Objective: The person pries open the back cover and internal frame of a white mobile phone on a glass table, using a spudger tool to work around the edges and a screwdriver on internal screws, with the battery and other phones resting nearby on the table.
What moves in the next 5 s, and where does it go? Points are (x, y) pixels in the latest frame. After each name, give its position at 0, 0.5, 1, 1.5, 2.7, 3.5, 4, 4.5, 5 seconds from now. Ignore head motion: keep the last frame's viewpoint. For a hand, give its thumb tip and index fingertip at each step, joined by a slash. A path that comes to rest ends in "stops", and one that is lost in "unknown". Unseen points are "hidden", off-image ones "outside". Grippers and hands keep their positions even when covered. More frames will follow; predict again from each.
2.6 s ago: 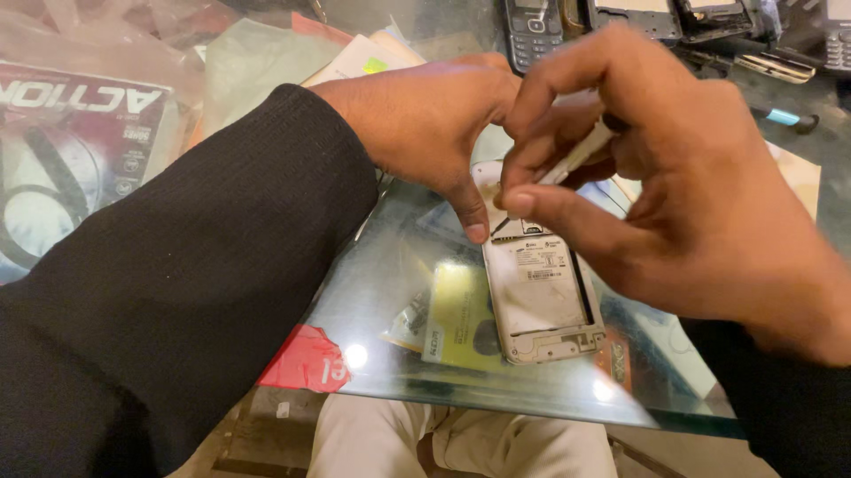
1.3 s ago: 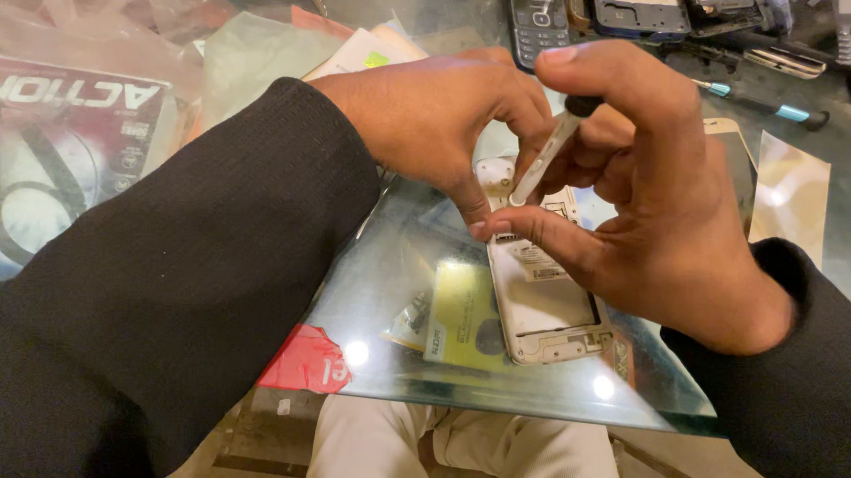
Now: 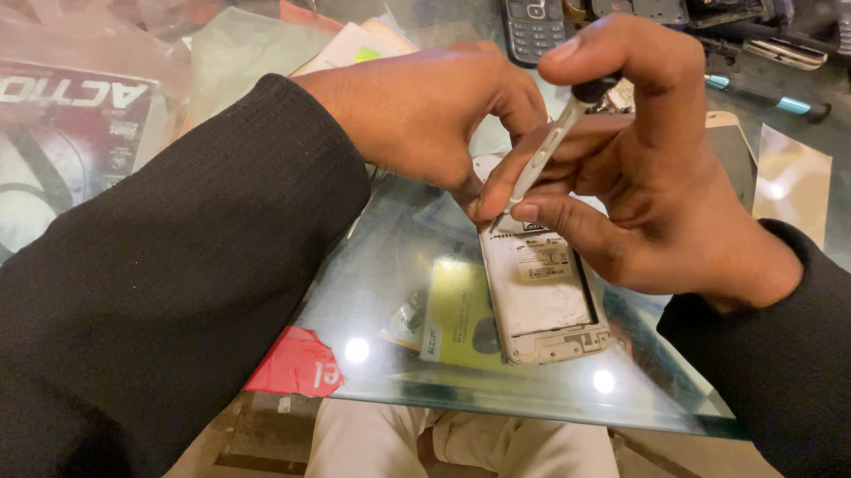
white smartphone without back cover: (536, 262) (525, 272) (514, 284) (510, 284) (504, 302) (493, 236) (483, 235) (471, 246) (471, 247)
white screwdriver with black cap: (545, 153) (529, 158) (516, 177) (525, 179) (648, 129) (639, 97) (548, 183) (527, 197) (521, 220)
left hand: (471, 210)/(493, 178) (464, 212)/(480, 184) (451, 242)/(461, 200) (453, 248)/(479, 185) (409, 274)/(486, 202) (394, 280)/(495, 155) (403, 273)/(454, 169) (408, 291)/(442, 177) (413, 296)/(437, 178)
right hand: (525, 206)/(573, 59) (503, 227)/(545, 66) (496, 233)/(522, 93) (531, 170)/(593, 75) (590, 153)/(639, 122) (573, 129)/(614, 96) (521, 208)/(618, 55) (494, 228)/(581, 80) (515, 257)/(561, 123)

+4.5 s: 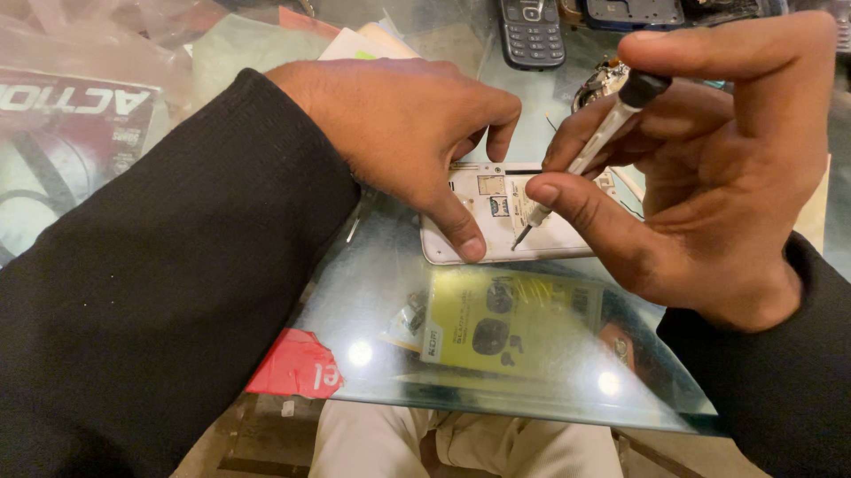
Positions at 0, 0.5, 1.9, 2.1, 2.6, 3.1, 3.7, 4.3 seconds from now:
white smartphone without back cover: (516, 214) (514, 216) (548, 192) (545, 190) (561, 171) (564, 148) (572, 141) (676, 82)
white screwdriver with black cap: (586, 157) (581, 180) (564, 208) (562, 208) (576, 191) hidden hidden outside
left hand: (459, 254)/(488, 153) (462, 260)/(482, 154) (495, 229)/(502, 134) (496, 229)/(504, 132) (503, 214)/(514, 110) (522, 194)/(533, 84) (521, 186)/(531, 79) (590, 139)/(599, 7)
right hand: (549, 189)/(646, 49) (568, 213)/(623, 89) (591, 206)/(700, 194) (646, 215)/(689, 206) (667, 178)/(727, 166) (693, 159)/(734, 143) (722, 165)/(737, 161) outside

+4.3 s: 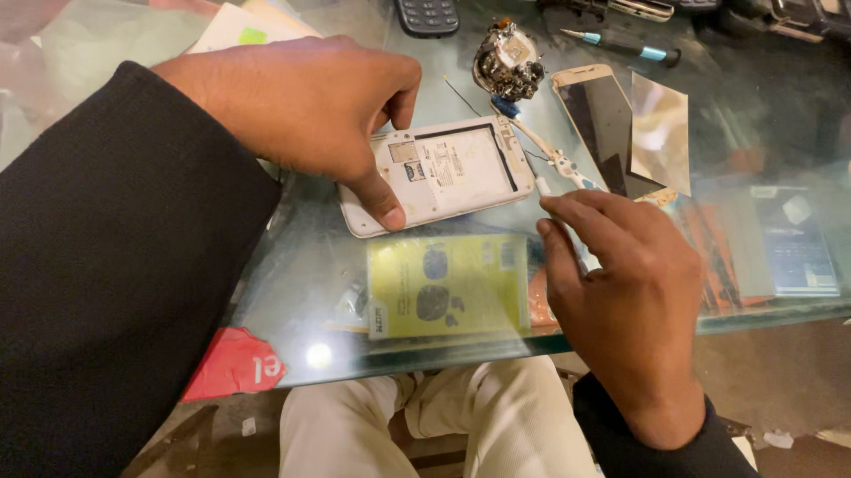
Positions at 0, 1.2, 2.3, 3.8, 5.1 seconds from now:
white smartphone without back cover: (436, 174) (497, 67) (515, 60) (507, 88) (502, 101)
white screwdriver with black cap: (569, 234) (650, 168) stops
black and blue screwdriver: (622, 46) outside outside outside outside
left hand: (385, 222)/(381, 123) (427, 142)/outside (465, 123)/outside (464, 144)/(457, 30) (464, 151)/(458, 47)
right hand: (557, 228)/(559, 209) outside outside (559, 75)/outside (539, 104)/outside

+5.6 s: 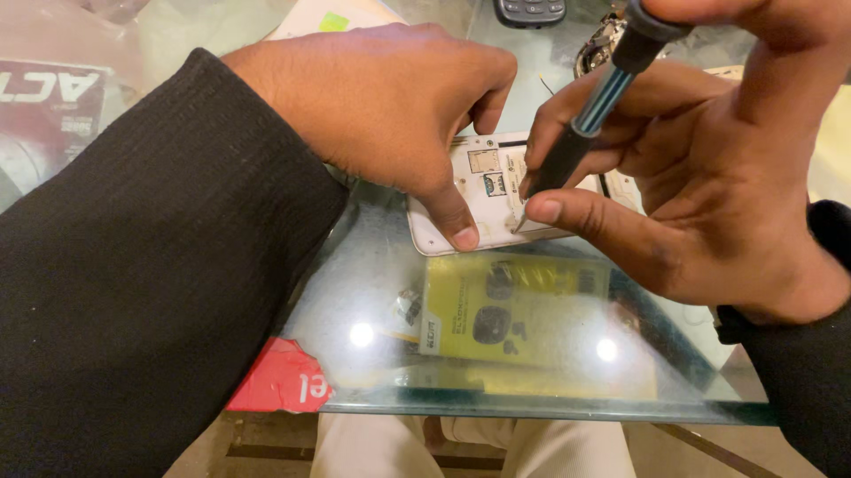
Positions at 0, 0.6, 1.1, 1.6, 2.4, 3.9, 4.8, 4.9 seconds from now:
white smartphone without back cover: (511, 191) (516, 195) (521, 194) (516, 199) (535, 177) (562, 181) (548, 192) (547, 196)
white screwdriver with black cap: hidden hidden hidden (679, 258) (679, 258) (595, 43) (557, 70) (545, 80)
black and blue screwdriver: (588, 119) (602, 97) (638, 62) (757, 167) (703, 126) hidden hidden hidden
left hand: (461, 243)/(464, 126) (434, 238)/(477, 125) (396, 236)/(513, 129) (410, 244)/(493, 130) (418, 222)/(490, 107) (447, 199)/(520, 106) (445, 202)/(475, 122) (450, 203)/(476, 131)
right hand: (540, 191)/(660, 3) (553, 172)/(640, 24) (586, 128)/(614, 69) (729, 166)/(711, 91) (694, 284)/(708, 231) (591, 75)/outside (521, 135)/outside (538, 133)/outside

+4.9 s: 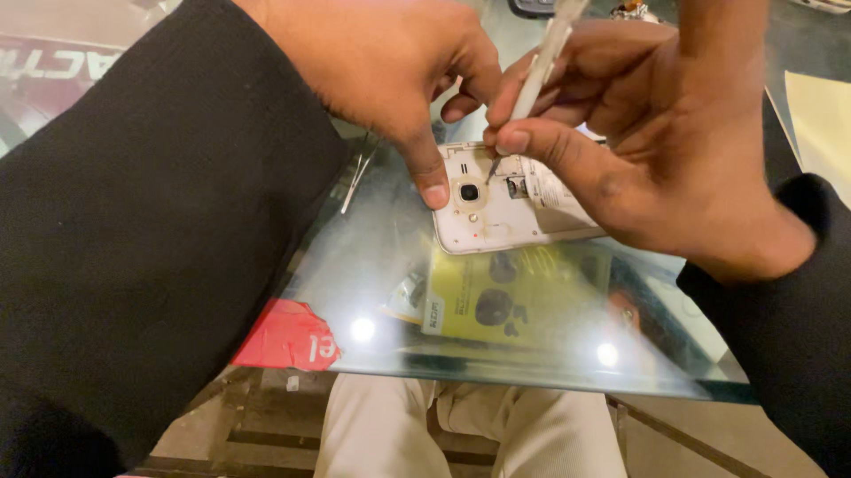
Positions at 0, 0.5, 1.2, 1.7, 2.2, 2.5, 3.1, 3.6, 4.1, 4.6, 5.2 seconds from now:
white smartphone without back cover: (535, 198) (531, 203) (533, 204) (531, 204) (531, 208) (533, 203) (535, 201) (536, 188) (542, 176) (533, 180) (479, 205)
white screwdriver with black cap: (536, 80) (530, 87) (530, 89) (533, 92) (542, 89) (523, 90) (539, 80) (538, 75) (583, 70) (531, 151) (514, 169)
left hand: (436, 201)/(466, 130) (427, 207)/(446, 129) (439, 213)/(462, 144) (433, 213)/(450, 131) (426, 209)/(462, 131) (430, 214)/(466, 146) (438, 201)/(463, 124) (441, 195)/(462, 120) (428, 193)/(522, 122) (426, 195)/(516, 129) (436, 197)/(440, 132)
right hand: (522, 132)/outside (522, 135)/outside (537, 142)/outside (524, 140)/outside (513, 154)/outside (521, 141)/outside (505, 146)/outside (513, 142)/outside (552, 83)/(587, 26) (595, 123)/(639, 97) (589, 170)/(587, 164)

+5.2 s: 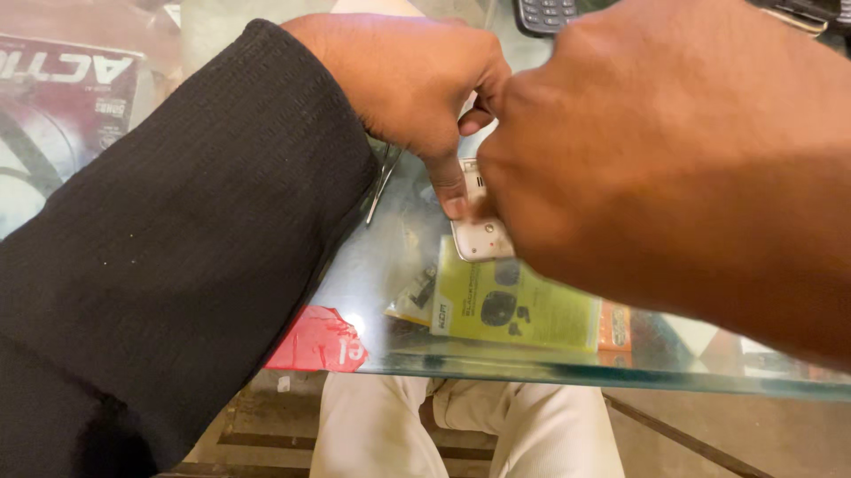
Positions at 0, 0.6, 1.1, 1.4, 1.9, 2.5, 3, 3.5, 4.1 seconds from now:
white smartphone without back cover: (489, 220) (515, 225) (515, 232) (512, 241) (552, 219) (549, 214) (546, 222) stops
white screwdriver with black cap: (524, 179) (505, 199) hidden hidden hidden (681, 124) (678, 142) (634, 182) (579, 189)
left hand: (444, 211)/(448, 139) (448, 220)/(444, 141) (446, 223)/(451, 153) (443, 220)/(463, 158) (448, 217)/(519, 160) (466, 204)/(508, 157) (468, 207)/(507, 171) (466, 216)/(509, 178) (474, 215)/(511, 177)
right hand: (620, 190)/(618, 183) (620, 175)/(624, 177) (594, 174)/(603, 181) (550, 186)/(559, 179) (568, 152)/(604, 121) (678, 18)/(638, 4) (687, 56)/(664, 46) (626, 178)/(608, 53) (586, 176)/(577, 98)

